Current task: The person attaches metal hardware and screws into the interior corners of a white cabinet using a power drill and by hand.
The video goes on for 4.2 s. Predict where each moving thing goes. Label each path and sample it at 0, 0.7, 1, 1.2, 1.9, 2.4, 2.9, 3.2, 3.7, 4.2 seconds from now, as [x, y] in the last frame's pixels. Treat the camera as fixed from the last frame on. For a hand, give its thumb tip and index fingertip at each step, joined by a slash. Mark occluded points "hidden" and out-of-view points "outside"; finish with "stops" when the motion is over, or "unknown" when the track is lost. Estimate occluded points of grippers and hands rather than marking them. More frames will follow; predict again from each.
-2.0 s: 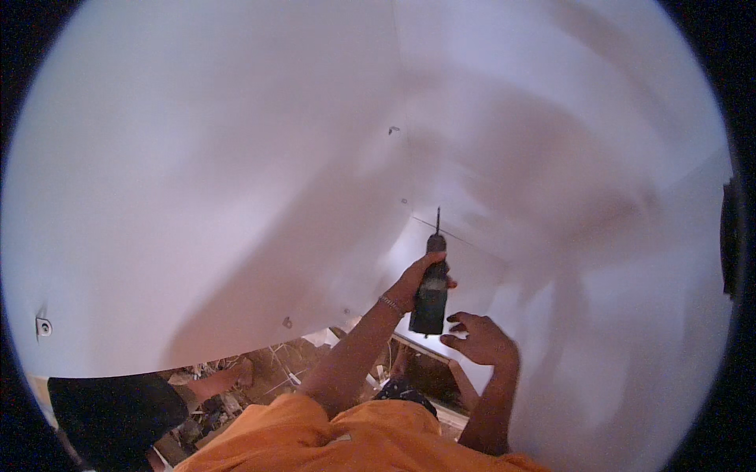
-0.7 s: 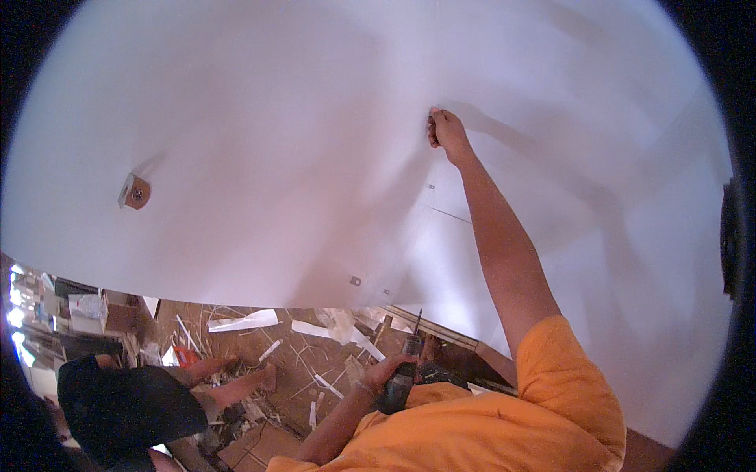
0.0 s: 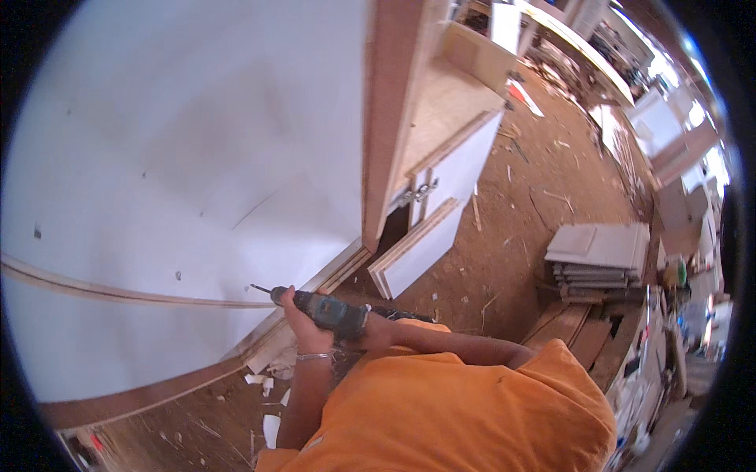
teal and black cordless drill: [327, 313] [533, 262] [541, 265] [545, 259] [524, 244] [516, 225] [534, 219] [538, 213] [536, 230] [518, 269]
small screw: hidden hidden hidden hidden [467, 182] [446, 175] [464, 153] [476, 149] [464, 174] [415, 211]
small metal shelf bracket: hidden hidden hidden hidden hidden hidden hidden hidden [430, 153] [389, 194]
left hand: [290, 288]/[306, 292] [446, 167]/[443, 166] [403, 133]/[401, 132] [404, 132]/[402, 133] [458, 175]/[461, 175] [436, 167]/[442, 171] [463, 140]/[466, 151] [381, 149]/[375, 148] [429, 154]/[428, 154] [389, 195]/[392, 192]
right hand: [346, 345]/[333, 325] [533, 279]/[532, 266] [541, 278]/[539, 269] [546, 275]/[544, 262] [523, 258]/[519, 247] [510, 243]/[509, 231] [519, 233]/[520, 219] [527, 229]/[528, 218] [528, 247]/[528, 235] [503, 291]/[506, 273]

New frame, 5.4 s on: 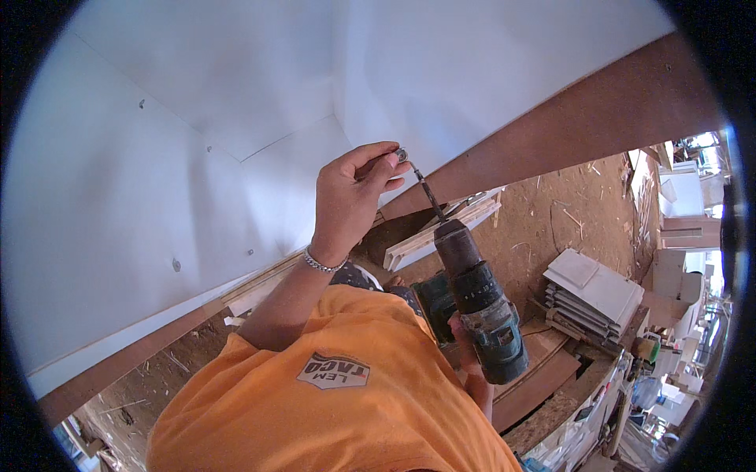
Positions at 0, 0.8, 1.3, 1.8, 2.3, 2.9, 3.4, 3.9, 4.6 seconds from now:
teal and black cordless drill: [478, 307] [444, 293] [337, 222] [330, 204] [328, 200] [323, 193] [320, 186] [316, 183] [313, 178]
small screw: [413, 166] [402, 159] [407, 135] [422, 133] [421, 131] hidden hidden hidden hidden
small metal shelf bracket: [400, 155] [399, 153] [408, 134] [424, 131] [424, 131] [428, 125] stops
left hand: [394, 157]/[397, 149] [390, 149]/[398, 150] [412, 119]/[413, 126] [426, 122]/[427, 130] [426, 125]/[426, 131] [429, 126]/[422, 123] stops
right hand: [451, 323]/[462, 312] [415, 320]/[423, 304] [316, 260]/[329, 220] [306, 230]/[322, 200] [302, 225]/[317, 199] [299, 222]/[319, 198] [297, 217]/[320, 190] stops

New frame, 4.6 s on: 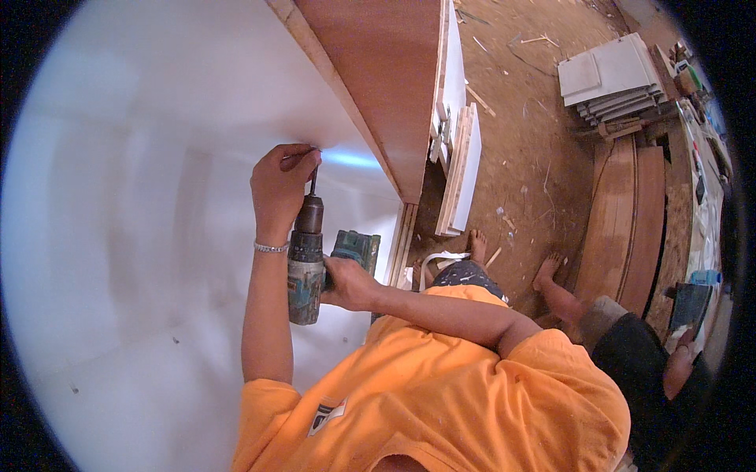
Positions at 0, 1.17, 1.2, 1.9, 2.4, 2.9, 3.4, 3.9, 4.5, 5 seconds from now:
teal and black cordless drill: [307, 264] [373, 274] [379, 274] [450, 266] [484, 268] [550, 178] [582, 151] [577, 132] [566, 138] [569, 137]
left hand: [315, 155]/[310, 154] [316, 151]/[318, 156] [318, 150]/[322, 156] [315, 147]/[333, 151] [305, 155]/[334, 164] [474, 116]/[474, 122] [362, 82]/[359, 81] [483, 111]/[484, 108] [469, 110]/[470, 107] [476, 95]/[482, 97]
right hand: [320, 297]/[319, 268] [388, 301]/[379, 267] [393, 302]/[384, 267] [458, 310]/[450, 272] [502, 298]/[496, 272] [555, 194]/[550, 182] [588, 159]/[586, 155] [583, 143]/[572, 138] [571, 150]/[563, 146] [571, 143]/[565, 144]

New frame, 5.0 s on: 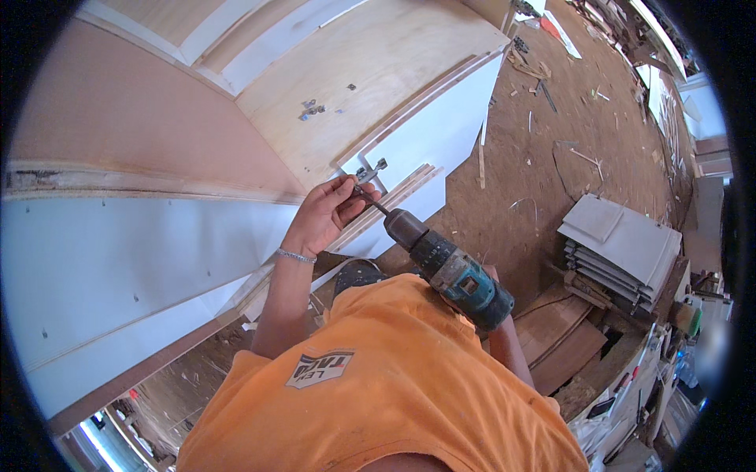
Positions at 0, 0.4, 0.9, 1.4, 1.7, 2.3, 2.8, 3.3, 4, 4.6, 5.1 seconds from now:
teal and black cordless drill: [454, 273] [462, 264] [488, 238] [518, 263] [497, 253] [382, 337] [340, 344] [312, 346] [304, 317] [188, 231] [184, 143]
small screw: [360, 192] [375, 182] [406, 126] [462, 163] [428, 147] [286, 213] [246, 219] [199, 248] [193, 241] hidden hidden
small metal shelf bracket: hidden hidden hidden hidden [332, 125] [221, 222] [178, 250] [184, 254] [182, 248] [173, 145] [192, 76]
left hand: [348, 180]/[360, 183] [369, 175]/[377, 175] [323, 125]/[318, 118] [314, 113]/[310, 110] [330, 124]/[332, 122] [214, 229]/[225, 215] [172, 253]/[183, 248] [178, 259]/[187, 254] [171, 246]/[180, 243] [167, 141]/[175, 146] [188, 85]/[192, 78]
right hand: [447, 280]/[444, 275] [458, 274]/[453, 266] [465, 259]/[474, 238] [496, 284]/[510, 263] [475, 278]/[484, 254] [362, 357]/[388, 325] [320, 352]/[330, 336] [311, 360]/[317, 334] [294, 342]/[294, 318] [192, 270]/[191, 227] [174, 172]/[183, 149]

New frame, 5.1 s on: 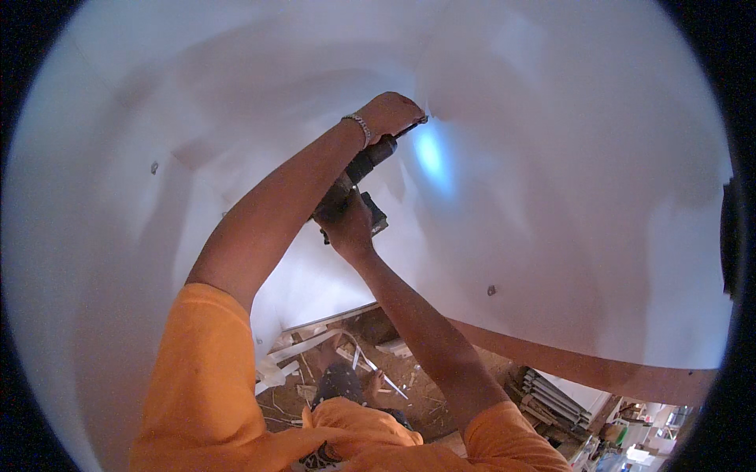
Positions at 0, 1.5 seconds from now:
teal and black cordless drill: [351, 185] [342, 153]
left hand: [411, 122]/[415, 117] [425, 110]/[412, 109]
right hand: [312, 211]/[337, 187] [298, 170]/[319, 158]

